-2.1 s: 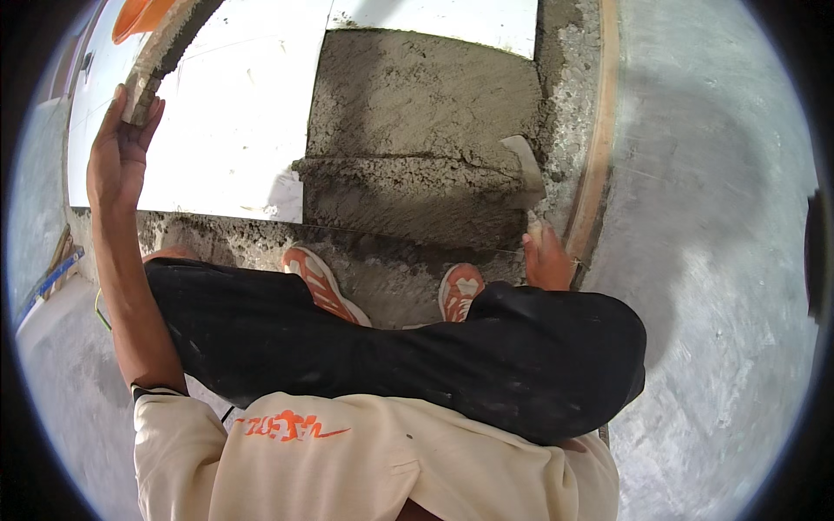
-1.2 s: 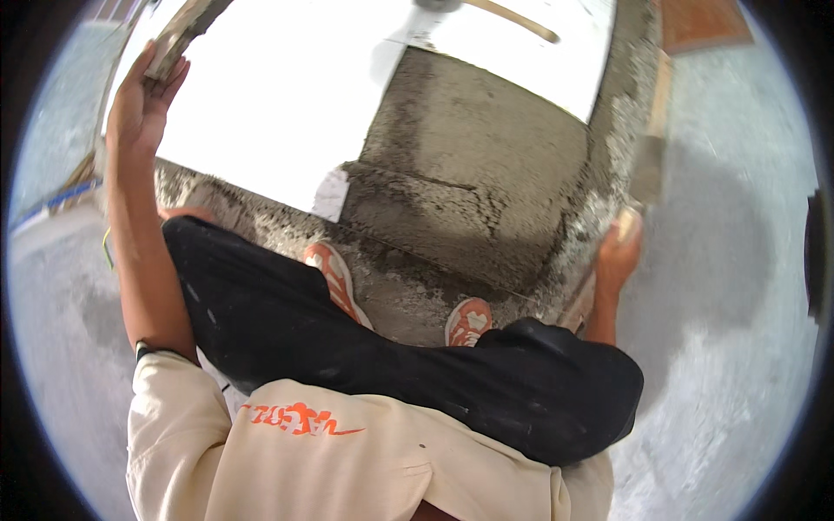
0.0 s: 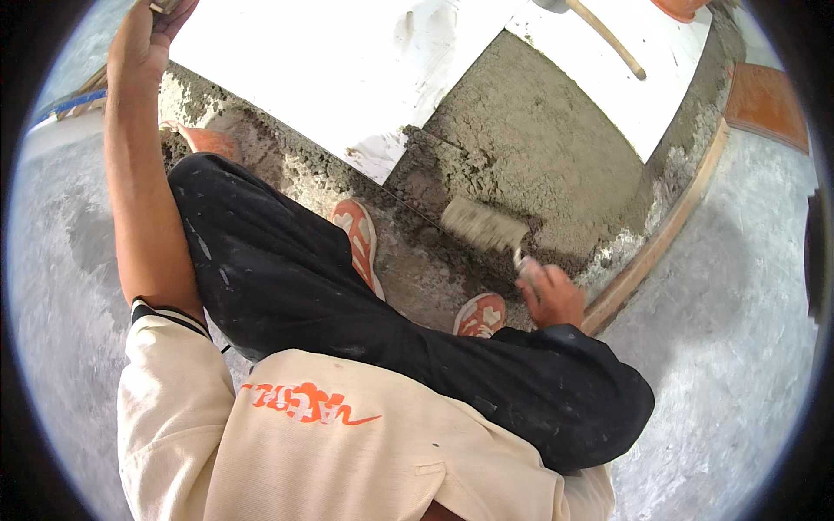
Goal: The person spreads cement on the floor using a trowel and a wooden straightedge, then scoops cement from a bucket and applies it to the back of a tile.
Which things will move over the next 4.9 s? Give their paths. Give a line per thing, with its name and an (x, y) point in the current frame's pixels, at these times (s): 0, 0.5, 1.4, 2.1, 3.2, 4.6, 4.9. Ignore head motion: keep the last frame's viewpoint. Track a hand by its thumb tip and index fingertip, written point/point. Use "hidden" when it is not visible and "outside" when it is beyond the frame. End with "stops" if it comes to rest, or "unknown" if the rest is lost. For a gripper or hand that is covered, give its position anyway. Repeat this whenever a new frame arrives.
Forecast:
metal trowel with wooden handle: (495, 231) (439, 97) (471, 216) (463, 175) (507, 143) (453, 191) (421, 208)
right hand: (525, 281)/(533, 258) (499, 120)/(498, 99) (512, 251)/(514, 224) (509, 212)/(514, 184) (537, 198)/(547, 173) (497, 228)/(493, 201) (482, 236)/(473, 208)

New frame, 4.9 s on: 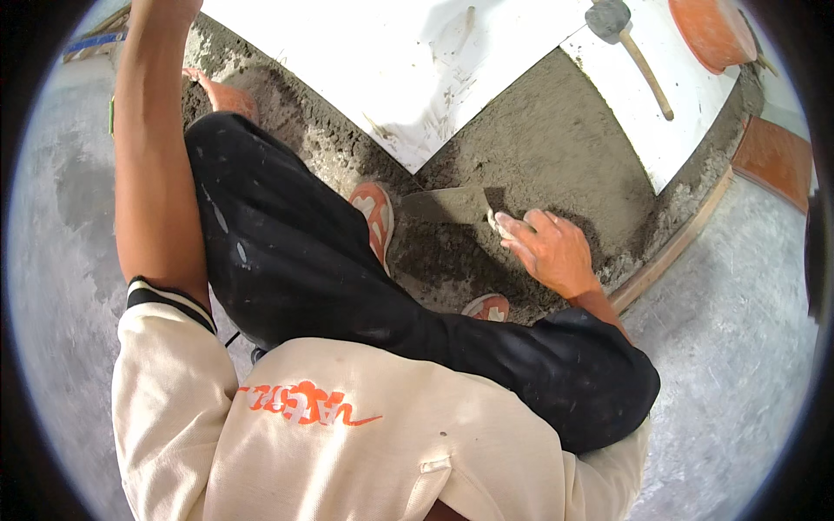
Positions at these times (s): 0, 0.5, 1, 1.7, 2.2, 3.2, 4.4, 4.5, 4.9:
metal trowel with wooden handle: (461, 206) (626, 187) (628, 234) (625, 291) stops
wooden straightedge: hidden outside (547, 4) (572, 146) (507, 114) (514, 98) (566, 149) (546, 133) (559, 147)
right hand: (513, 242)/(509, 214) (614, 236)/(621, 232) (639, 267)/(657, 263) (583, 95)/(591, 100) (536, 77)/(568, 88) (581, 50)/(574, 43) (640, 137)/(636, 125) (625, 121)/(619, 111) (632, 128)/(631, 115)

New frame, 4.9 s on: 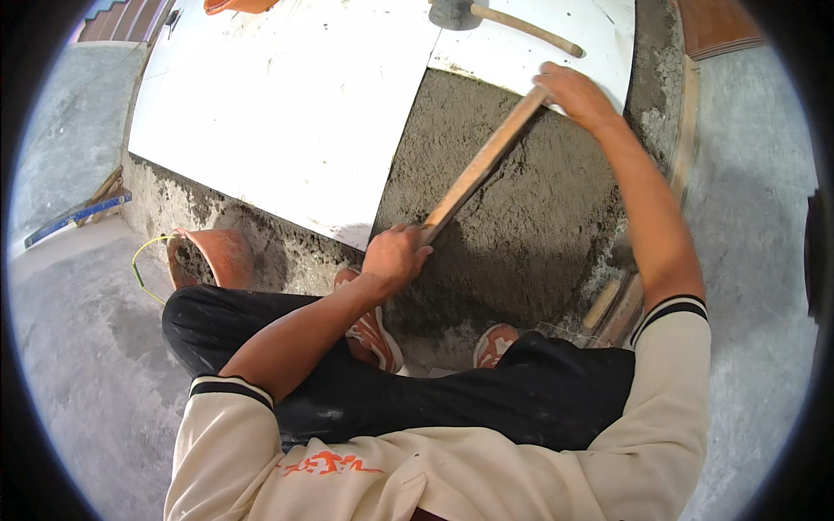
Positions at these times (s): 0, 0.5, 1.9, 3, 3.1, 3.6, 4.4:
metal trowel with wooden handle: (616, 271) (616, 271) (616, 271) (616, 271) (616, 271) (644, 237) (557, 237)
wooden straightedge: (483, 162) (464, 154) (490, 165) (566, 177) (560, 167) (215, 73) (164, 319)
left hand: (425, 250)/(417, 233) (408, 246)/(396, 235) (428, 252)/(416, 241) (478, 253)/(469, 236) (474, 252)/(463, 237) (200, 171)/(223, 158) (171, 318)/(179, 311)
right hand: (550, 96)/(542, 83) (535, 91)/(519, 76) (561, 102)/(546, 89) (641, 146)/(646, 122) (652, 183)/(664, 166) (619, 269)/(635, 268) (579, 267)/(590, 248)

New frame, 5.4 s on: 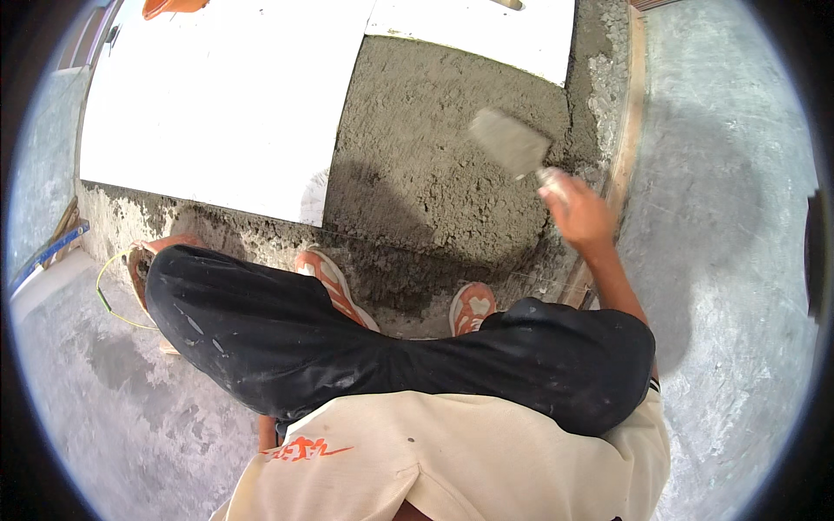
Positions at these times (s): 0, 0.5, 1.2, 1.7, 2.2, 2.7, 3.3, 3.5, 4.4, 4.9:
metal trowel with wooden handle: (519, 148) (461, 190) (435, 169) (446, 125) (544, 221) (449, 233) (346, 177) (341, 180) (346, 88) (294, 123)
left hand: (251, 369)/(264, 361) (256, 364)/(269, 356) (169, 336)/(182, 323) (154, 295)/(145, 278) (151, 285)/(147, 265) (154, 288)/(147, 270) (150, 305)/(145, 288) (149, 303)/(145, 287) (159, 301)/(151, 283) (178, 314)/(160, 284)
right hand: (542, 197)/(548, 177) (506, 220)/(513, 196) (512, 195)/(507, 171) (507, 160)/(513, 149) (557, 268)/(569, 253) (492, 270)/(498, 250) (447, 204)/(442, 179) (441, 188)/(437, 166) (417, 94)/(429, 108) (362, 136)/(378, 142)

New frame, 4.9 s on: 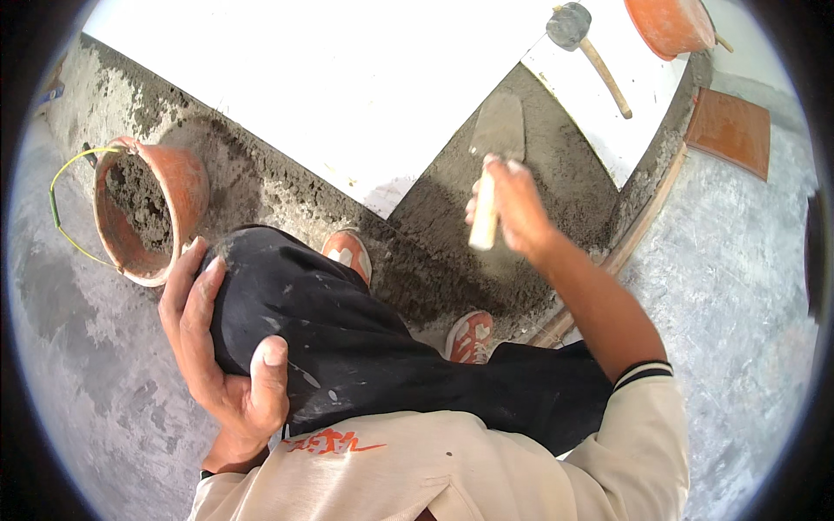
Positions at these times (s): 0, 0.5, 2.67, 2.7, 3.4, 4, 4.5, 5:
metal trowel with wooden handle: (498, 141) (497, 189) (424, 265) (420, 255) (468, 251) (493, 183) (459, 221) (464, 207)
left hand: (276, 337)/(212, 260) (282, 470)/(202, 402) outside outside outside/(357, 512) outside/(334, 491) outside/(339, 490) outside/(342, 485)
right hand: (487, 161)/(485, 169) (504, 249)/(506, 243) (455, 272)/(462, 277) (451, 264)/(456, 272) (495, 289)/(503, 271) (513, 225)/(519, 213) (488, 249)/(500, 240) (468, 233)/(466, 237)

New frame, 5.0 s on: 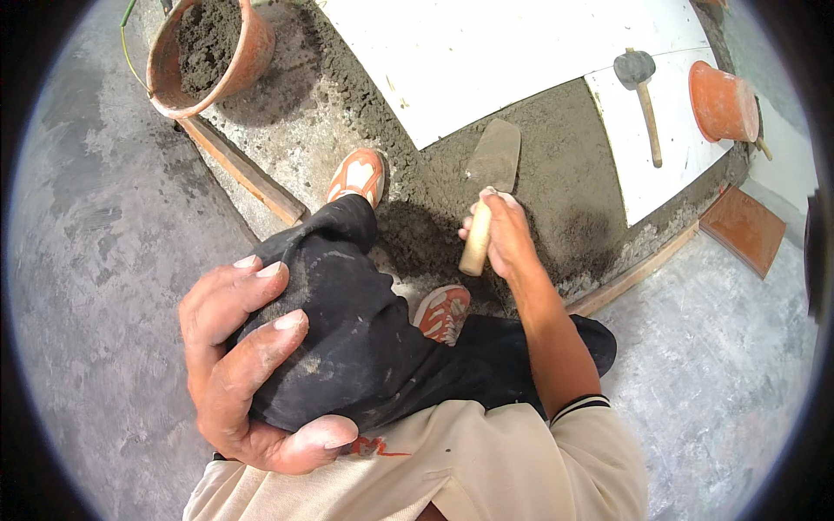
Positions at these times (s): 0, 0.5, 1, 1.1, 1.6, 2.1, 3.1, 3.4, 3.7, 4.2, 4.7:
metal trowel with wooden handle: (493, 167) (448, 188) (480, 175) (512, 163) (514, 201) (484, 178) (582, 226) (602, 272) (539, 293) (551, 295) (503, 272)
left hand: (377, 444)/(289, 323) (360, 442)/(272, 313) (360, 449)/(273, 316) (358, 448)/(273, 315) (365, 448)/(292, 318) (388, 455)/(309, 328) (306, 429)/(262, 289) (183, 369)/(180, 239) (138, 293)/(157, 200) (136, 256)/(162, 173) (110, 243)/(143, 168)
right hand: (489, 190)/(484, 196) (436, 208)/(438, 220) (492, 205)/(495, 214) (526, 189)/(524, 198) (521, 235)/(522, 236) (483, 219)/(484, 228) (585, 270)/(599, 253) (591, 310)/(602, 301) (529, 328)/(535, 323) (526, 324)/(532, 319) (504, 309)/(514, 304)

